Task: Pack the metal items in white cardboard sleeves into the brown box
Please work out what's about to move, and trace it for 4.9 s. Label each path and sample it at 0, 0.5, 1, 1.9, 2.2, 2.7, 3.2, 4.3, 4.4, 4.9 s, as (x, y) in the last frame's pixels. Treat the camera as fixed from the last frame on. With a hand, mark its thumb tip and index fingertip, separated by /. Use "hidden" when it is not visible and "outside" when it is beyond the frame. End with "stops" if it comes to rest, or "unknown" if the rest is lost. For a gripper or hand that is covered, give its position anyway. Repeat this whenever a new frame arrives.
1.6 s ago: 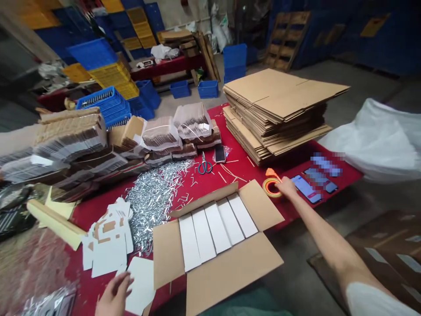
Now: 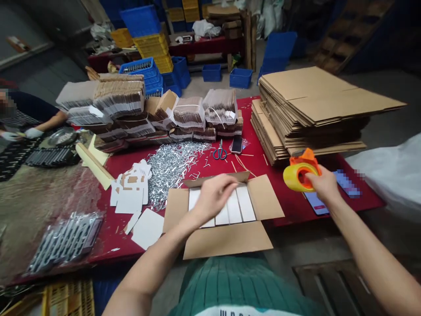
orange tape dispenser: (301, 172) (273, 186) hidden hidden hidden hidden hidden hidden hidden hidden
white cardboard sleeve: (147, 228) (147, 228) (147, 228) (153, 232) (154, 232) (154, 232) (154, 230) (143, 234) (121, 243) (103, 249)
left hand: (239, 188)/(240, 191) (117, 224)/(117, 227) (115, 226)/(117, 228) (134, 227)/(138, 228) (135, 227)/(139, 228) (135, 228)/(139, 228) (129, 224)/(130, 218) (118, 242)/(125, 231) (101, 253)/(116, 234) (83, 249)/(94, 242)

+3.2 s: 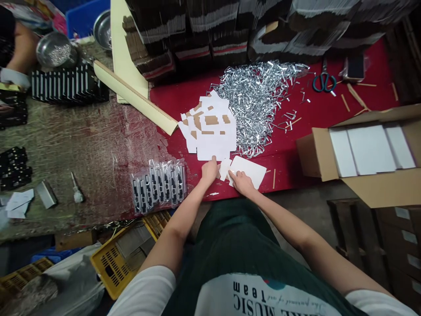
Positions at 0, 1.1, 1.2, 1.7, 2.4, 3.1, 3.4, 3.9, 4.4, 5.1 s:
white cardboard sleeve: (245, 172) (246, 175) (237, 183) (231, 189) (236, 192) (234, 195) (230, 160) (224, 176) stops
metal item in clear plastic bag: (181, 182) (181, 182) (181, 182) (181, 182) (181, 182) (181, 182) (181, 182) (183, 180) (195, 175) (224, 178)
left hand: (222, 166)/(217, 161) (228, 183)/(223, 172) (229, 192)/(228, 175) (224, 190)/(227, 183) (226, 187)/(226, 180) (224, 195)/(226, 190) (223, 181)/(226, 179) (187, 189)/(181, 179) (195, 183)/(189, 172) (208, 176)/(210, 172)
right hand: (234, 181)/(229, 171) (255, 192)/(245, 188) (262, 190)/(250, 187) (245, 185)/(238, 173) (228, 190)/(231, 195) (238, 189)/(247, 188) (222, 173)/(220, 167) (250, 156)/(248, 152) (243, 176)/(242, 173) (246, 167)/(242, 165)

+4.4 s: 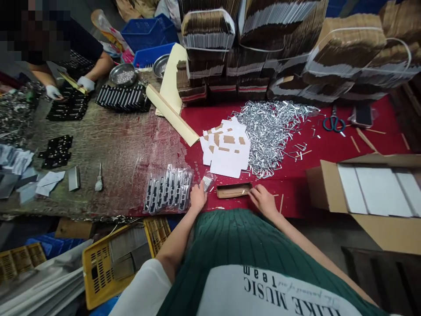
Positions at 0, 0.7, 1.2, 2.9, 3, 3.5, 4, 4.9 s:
white cardboard sleeve: (234, 190) (233, 190) (234, 190) (412, 198) (409, 193) stops
white cardboard sleeve: hidden hidden hidden (211, 151) (213, 155) (244, 199) (244, 202) (242, 209)
metal item in clear plastic bag: (206, 184) (233, 192) hidden hidden hidden hidden hidden hidden
left hand: (205, 192)/(201, 180) (219, 186)/(221, 183) (228, 198)/(228, 182) (215, 152)/(207, 156) (218, 156)/(212, 157) (229, 193)/(234, 187) (237, 199)/(241, 190) (233, 206)/(232, 202)
right hand: (252, 192)/(251, 190) (255, 184)/(251, 183) (238, 196)/(242, 185) (373, 166)/(381, 162) (294, 169)/(295, 158) (244, 195)/(246, 200) (262, 195)/(258, 195) (245, 208)/(251, 208)

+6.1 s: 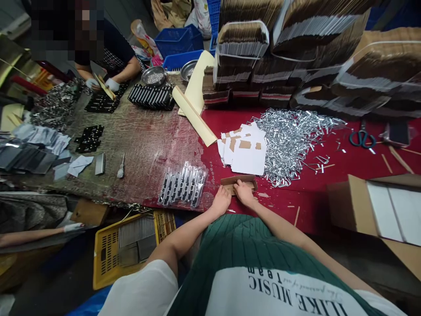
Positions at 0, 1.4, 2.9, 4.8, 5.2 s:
brown cardboard box: (382, 218) (382, 218) (382, 218) (394, 207) outside
white cardboard sleeve: (238, 183) (245, 189) (248, 197) outside hidden
metal item in clear plastic bag: (199, 188) (265, 200) hidden hidden hidden
left hand: (228, 197)/(229, 194) (248, 202)/(259, 196) (243, 205)/(245, 190) (358, 193)/(347, 182) (418, 201)/(408, 185)

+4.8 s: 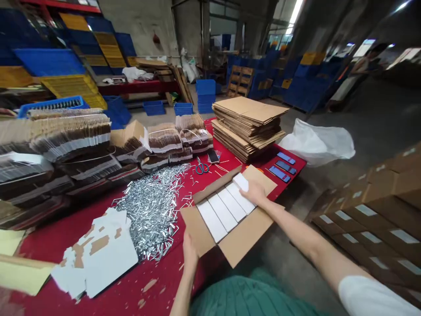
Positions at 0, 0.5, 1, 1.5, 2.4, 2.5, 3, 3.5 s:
orange tape dispenser: hidden (267, 161) (267, 161) (267, 161) (258, 158) (255, 149) (248, 176) (217, 210)
brown cardboard box: (228, 213) (241, 204) (234, 211) (234, 202) (232, 201) (231, 202) (237, 201) (238, 202)
left hand: (194, 231)/(192, 223) (220, 210)/(215, 201) (216, 209)/(208, 205) (246, 210)/(233, 218) (219, 187)/(210, 189) (220, 188)/(210, 190) (225, 194)/(229, 195) (201, 226)/(206, 230)
right hand: (242, 188)/(250, 185) (256, 177)/(256, 176) (232, 201)/(225, 202) unknown

